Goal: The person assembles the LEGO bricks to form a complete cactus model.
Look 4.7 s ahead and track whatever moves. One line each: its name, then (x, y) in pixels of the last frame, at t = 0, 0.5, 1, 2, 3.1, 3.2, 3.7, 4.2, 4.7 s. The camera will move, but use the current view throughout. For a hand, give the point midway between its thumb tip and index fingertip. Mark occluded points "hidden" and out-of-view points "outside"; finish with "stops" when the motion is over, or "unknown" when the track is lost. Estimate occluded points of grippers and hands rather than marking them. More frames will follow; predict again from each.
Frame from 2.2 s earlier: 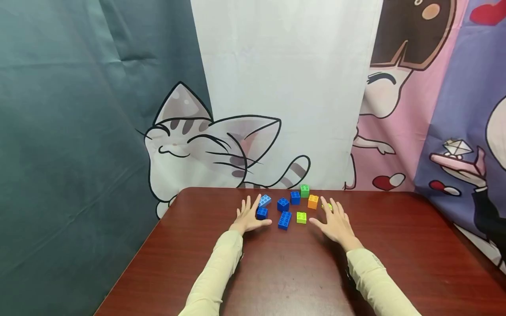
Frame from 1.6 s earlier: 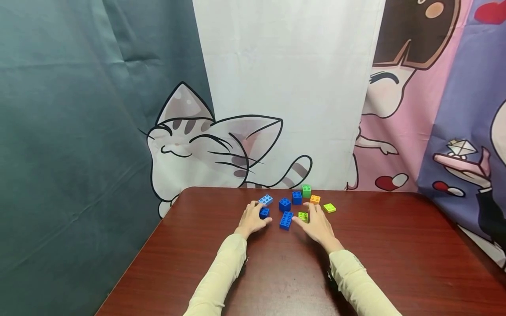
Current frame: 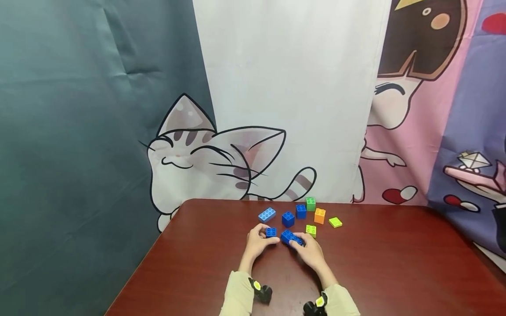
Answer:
small dark blue square brick: (271, 233) (275, 234) (281, 237) (284, 243) stops
right hand: (293, 240) (296, 230) (291, 225) (286, 230) (286, 231) (286, 231) (287, 233) (292, 229) (305, 220)

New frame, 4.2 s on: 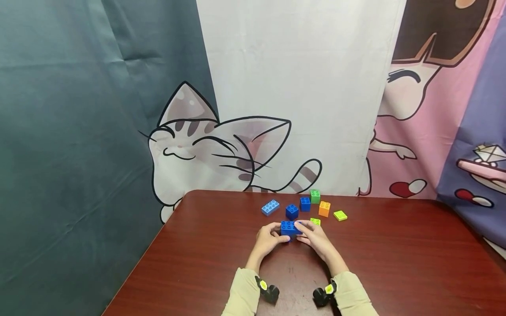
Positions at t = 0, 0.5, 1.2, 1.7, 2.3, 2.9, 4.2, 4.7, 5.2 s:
lime green square brick: (315, 222) (315, 223) (315, 224) (315, 224) (315, 224) (317, 224) (295, 218) (288, 222) (288, 222)
right hand: (296, 223) (310, 214) (318, 217) (316, 220) (315, 224) (317, 225) (293, 216) (284, 221) (284, 222)

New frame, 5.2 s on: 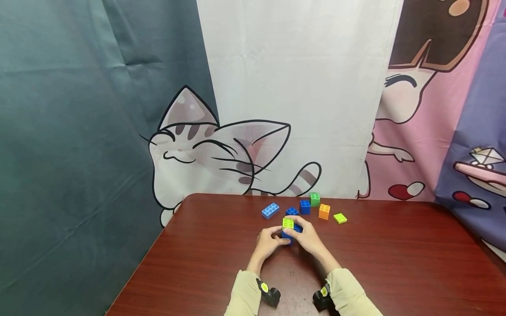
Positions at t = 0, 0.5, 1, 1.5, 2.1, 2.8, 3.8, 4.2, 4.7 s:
left hand: (288, 235) (288, 235) (288, 235) (288, 236) (288, 235) (287, 235) (271, 224) (262, 215) (267, 213)

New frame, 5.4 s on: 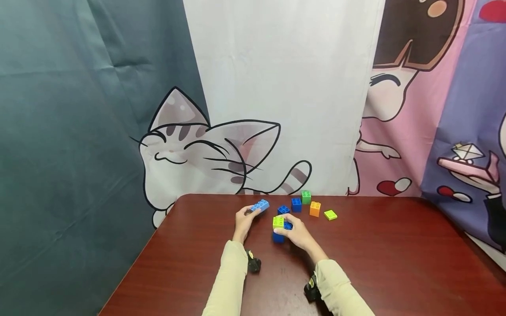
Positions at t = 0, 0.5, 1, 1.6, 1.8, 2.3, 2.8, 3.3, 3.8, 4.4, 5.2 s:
long light blue brick: (260, 206) (258, 208) (263, 205) (268, 214) (269, 215) (271, 216) stops
left hand: (258, 210) (255, 211) (260, 208) (265, 213) (267, 213) (268, 211) (269, 212) (271, 214) (273, 217) (277, 216) (280, 217)

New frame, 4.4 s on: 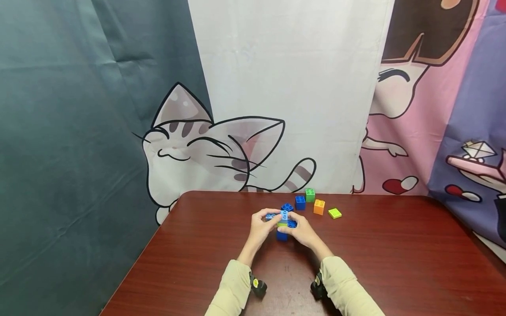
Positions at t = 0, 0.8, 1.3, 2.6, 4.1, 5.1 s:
small dark blue square brick: (282, 238) (282, 237) (283, 238) (285, 239) (292, 240) (292, 240)
long dark blue brick: (291, 225) (291, 225) (291, 224) (294, 225) (301, 228) (301, 227)
lime green square brick: (282, 225) (283, 224) (284, 224) (285, 226) (292, 227) (293, 228)
long light blue brick: (277, 217) (277, 217) (278, 217) (279, 217) (287, 219) (287, 219)
left hand: (281, 215) (284, 216) (284, 215) (280, 214) (273, 204) (283, 211)
right hand: (280, 223) (279, 222) (280, 224) (283, 224) (290, 225) (290, 225)

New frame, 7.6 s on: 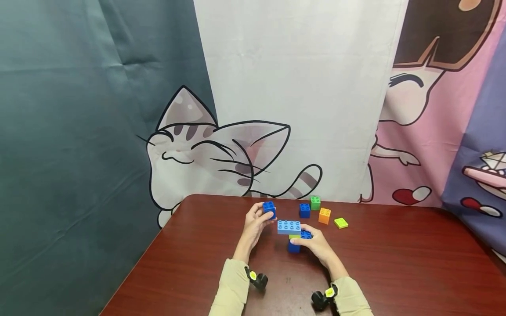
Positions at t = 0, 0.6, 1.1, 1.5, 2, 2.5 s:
small dark blue square brick: (269, 210) (276, 213) (276, 215) stops
left hand: (270, 210) (278, 213) (277, 216) (278, 217) stops

